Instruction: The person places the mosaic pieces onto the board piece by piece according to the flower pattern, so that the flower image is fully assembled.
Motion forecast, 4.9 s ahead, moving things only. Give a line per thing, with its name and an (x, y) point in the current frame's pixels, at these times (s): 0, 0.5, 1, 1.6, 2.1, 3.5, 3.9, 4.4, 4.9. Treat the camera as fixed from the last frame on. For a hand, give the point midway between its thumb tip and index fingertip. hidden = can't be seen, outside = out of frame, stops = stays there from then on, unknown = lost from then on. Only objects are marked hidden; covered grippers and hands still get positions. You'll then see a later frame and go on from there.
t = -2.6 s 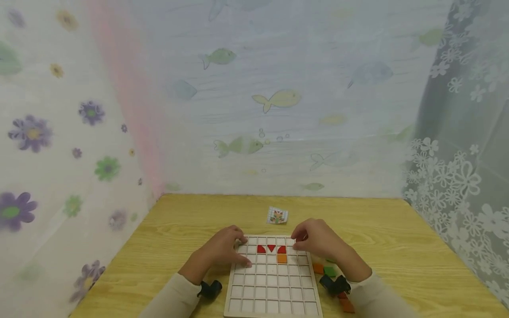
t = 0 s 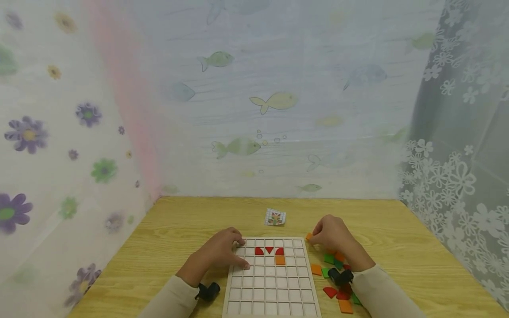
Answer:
orange square mosaic tile: (309, 238) (301, 234) (294, 238) (283, 247) (276, 253) (270, 260) stops
right hand: (308, 241) (301, 238) (292, 242) (281, 250) (275, 255) (268, 261) stops

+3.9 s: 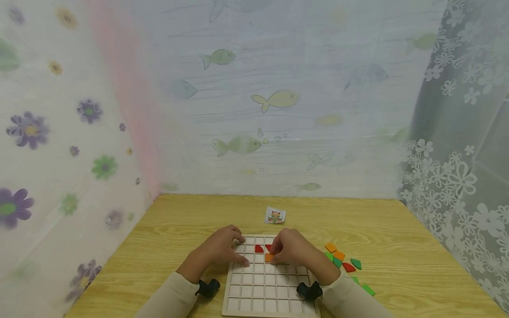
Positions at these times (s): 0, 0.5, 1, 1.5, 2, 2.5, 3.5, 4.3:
orange square mosaic tile: (339, 255) (339, 255) (339, 255) (339, 255) (339, 255) (339, 255) (339, 255) (331, 248)
right hand: (268, 259) (268, 259) (269, 256) (286, 251) (303, 246) (316, 244) (334, 247) (331, 249)

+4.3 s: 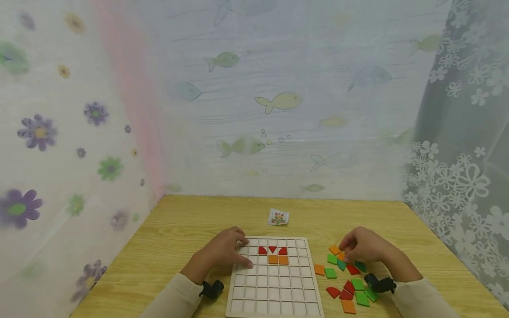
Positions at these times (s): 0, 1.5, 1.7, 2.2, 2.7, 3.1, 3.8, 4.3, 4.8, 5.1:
orange square mosaic tile: (342, 255) (327, 244) (322, 244) (305, 243) (290, 246) (280, 249) (268, 254) (262, 256) stops
right hand: (341, 256) (325, 243) (319, 243) (304, 241) (289, 244) (278, 247) (266, 252) (261, 253) stops

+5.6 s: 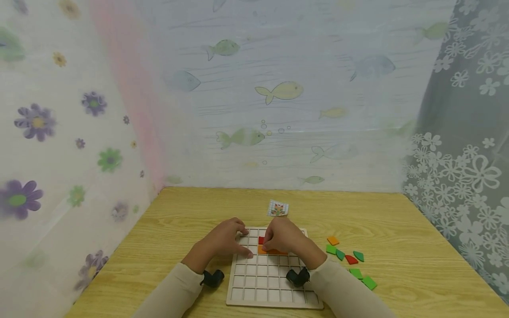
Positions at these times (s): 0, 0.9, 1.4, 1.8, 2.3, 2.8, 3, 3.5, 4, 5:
orange square mosaic tile: (262, 249) (280, 278) stops
orange square mosaic tile: (333, 240) (333, 240) (333, 240) (333, 240) (333, 240) (337, 247) (338, 247) (338, 247) (328, 250) (297, 267)
left hand: (249, 246) (262, 272) stops
right hand: (262, 250) (292, 273) (316, 262) (334, 257) (347, 253) (352, 258) (352, 258) (351, 258) (339, 262) (305, 278)

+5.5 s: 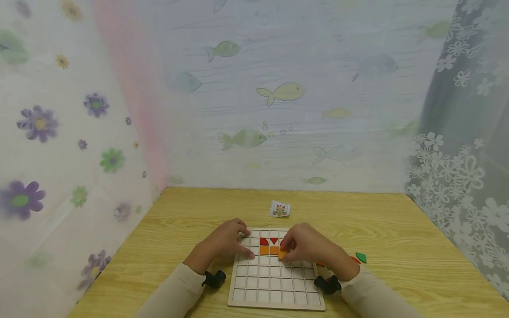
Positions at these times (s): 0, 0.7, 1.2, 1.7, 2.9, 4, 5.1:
right hand: (278, 256) (273, 260) (271, 262) (271, 262) (298, 250) (333, 253) (340, 251)

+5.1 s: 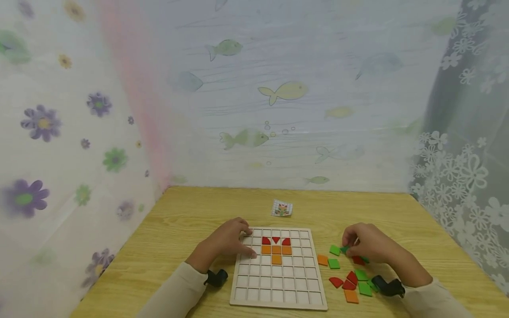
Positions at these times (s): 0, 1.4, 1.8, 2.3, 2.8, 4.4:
dark green leaf-shaped mosaic tile: (345, 250) (321, 246) (312, 247) (303, 249) (296, 253) (286, 260)
right hand: (342, 251) (317, 244) (309, 243) (301, 245) (293, 248) (283, 257)

